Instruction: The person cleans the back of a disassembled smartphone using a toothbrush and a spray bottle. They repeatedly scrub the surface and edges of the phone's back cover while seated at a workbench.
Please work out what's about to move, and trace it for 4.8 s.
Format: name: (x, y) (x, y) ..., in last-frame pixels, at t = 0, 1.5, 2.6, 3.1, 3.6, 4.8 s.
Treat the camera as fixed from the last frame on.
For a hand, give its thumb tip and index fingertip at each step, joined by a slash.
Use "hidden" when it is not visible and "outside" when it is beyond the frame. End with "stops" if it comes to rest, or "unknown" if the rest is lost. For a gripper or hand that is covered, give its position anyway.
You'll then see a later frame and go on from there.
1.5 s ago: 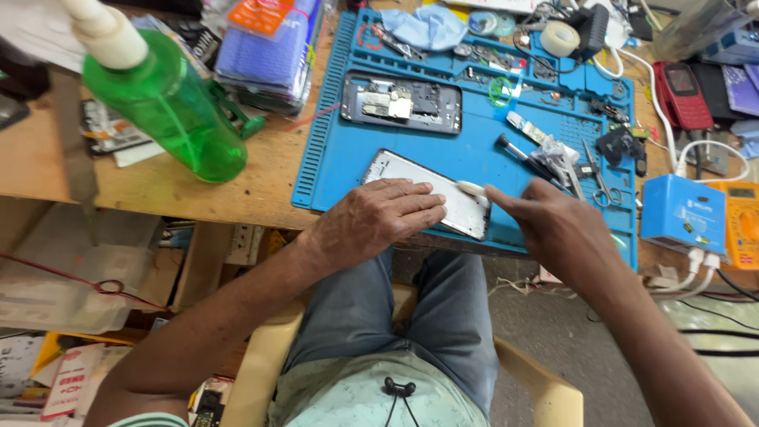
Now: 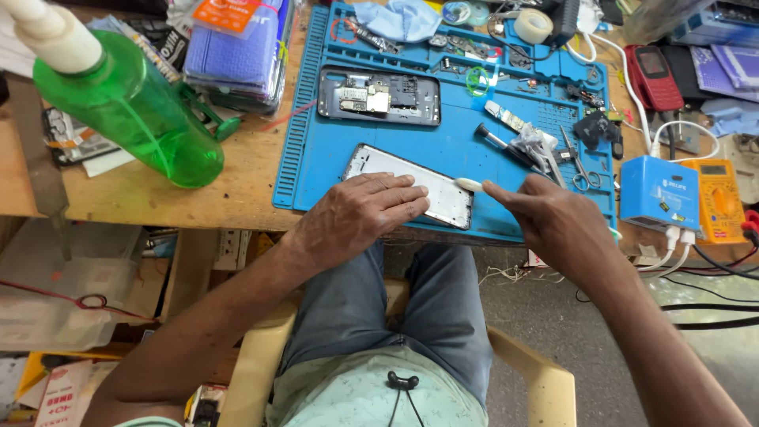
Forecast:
white phone frame with black rim: (410, 187) (408, 189) (359, 182) (385, 185) (424, 189) (418, 193)
green and white toothbrush: (522, 204) (467, 178) (456, 187) (482, 182) (468, 176) (500, 193)
left hand: (401, 217)/(424, 198) (403, 220)/(425, 201) (348, 214)/(376, 198) (398, 199)/(411, 193) (413, 216)/(438, 202) (409, 222)/(432, 203)
right hand: (519, 213)/(481, 187) (464, 185)/(433, 164) (470, 202)/(436, 182) (427, 167)/(417, 147) (454, 178)/(424, 161) (486, 187)/(455, 165)

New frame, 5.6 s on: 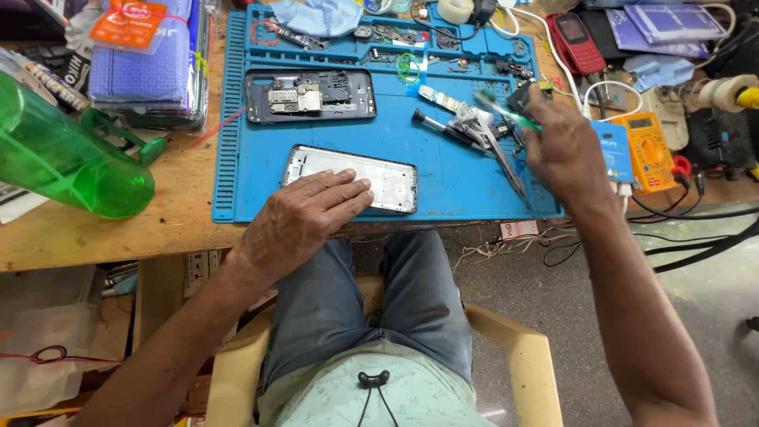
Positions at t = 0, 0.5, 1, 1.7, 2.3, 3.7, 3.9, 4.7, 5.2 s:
white phone frame with black rim: (351, 180) (354, 181) (363, 190) (360, 187) (359, 186) (355, 186) (355, 186) (358, 188) (360, 191)
metal tweezers: (502, 159) (502, 152) (532, 179) (500, 200) (463, 214) (459, 206) (427, 218) (399, 222) (413, 228)
crumpled grey cloth scrap: (473, 126) (473, 126) (452, 157) (462, 147) stops
left hand: (346, 214)/(367, 195) (350, 213)/(369, 193) (360, 226)/(347, 158) (357, 227)/(343, 163) (356, 226)/(344, 163) (354, 227)/(340, 164) (353, 227)/(340, 164) (351, 238)/(312, 161) (351, 239)/(312, 158)
right hand: (522, 129)/(519, 103) (513, 169)/(517, 158) (487, 174)/(498, 160) (459, 175)/(466, 166) (428, 181)/(431, 167) (408, 174)/(409, 162) (392, 178)/(393, 165) (379, 190)/(377, 173) (381, 188)/(378, 169)

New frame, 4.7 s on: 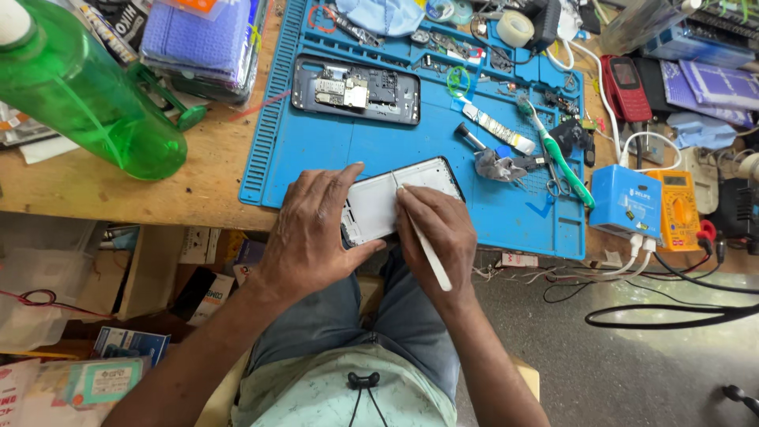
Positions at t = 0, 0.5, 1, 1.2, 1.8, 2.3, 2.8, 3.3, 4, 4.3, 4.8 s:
metal tweezers: (423, 238) (438, 248) (466, 234) (446, 229) (418, 234) (408, 233) (380, 246) (390, 240) (380, 241) (387, 242) (426, 226)
left hand: (378, 248)/(357, 164) (378, 250)/(358, 162) (377, 250)/(357, 162) (376, 253)/(349, 159) (360, 250)/(316, 155) (358, 249)/(316, 153) (355, 242)/(301, 153) (360, 258)/(284, 149) (358, 254)/(289, 147) (356, 253)/(298, 146) (353, 248)/(329, 177)
right hand: (416, 206)/(419, 189) (419, 204)/(422, 185) (418, 194)/(421, 182) (407, 208)/(410, 192) (376, 208)/(378, 191) (367, 210)/(368, 196) (351, 217)/(354, 202) (352, 217)/(351, 202) (350, 215)/(350, 199) (360, 211)/(360, 198) (384, 199)/(387, 186)

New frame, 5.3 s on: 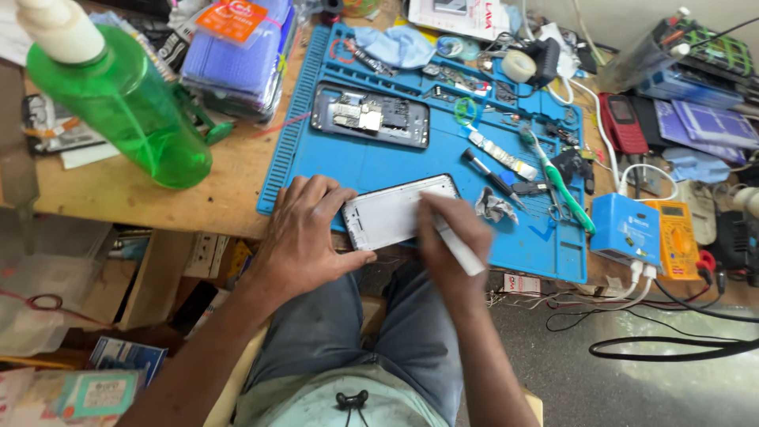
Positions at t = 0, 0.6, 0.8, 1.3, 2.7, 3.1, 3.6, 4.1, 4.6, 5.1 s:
white phone frame with black rim: (401, 212) (402, 211) (402, 210) (402, 213) (390, 197) stops
metal tweezers: (454, 242) (473, 235) (482, 228) (490, 233) (521, 193) stops
crumpled grey cloth scrap: (496, 208) (496, 208) hidden hidden (449, 206) (384, 175) (391, 177) (372, 164) (361, 157) (370, 164)
left hand: (367, 257)/(352, 195) (371, 258)/(355, 193) (372, 258)/(355, 193) (373, 255)/(351, 199) (384, 233)/(407, 213) (383, 236)/(405, 216) stops
right hand: (412, 210)/(414, 195) (448, 203)/(449, 191) (455, 200)/(457, 188) (464, 201)/(468, 190) (457, 206)/(449, 198) (394, 172)/(397, 174) (399, 173)/(400, 170) (389, 163)/(392, 160) (377, 159)/(378, 154) (383, 163)/(385, 156)

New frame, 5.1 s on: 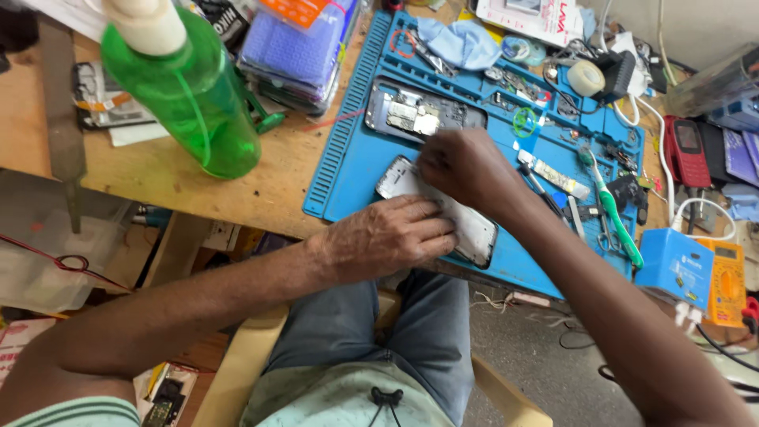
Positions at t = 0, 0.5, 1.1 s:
crumpled grey cloth scrap: (417, 173) (435, 187) (440, 195)
right hand: (430, 173)/(433, 166) (431, 178)/(434, 173) (445, 192)/(452, 189)

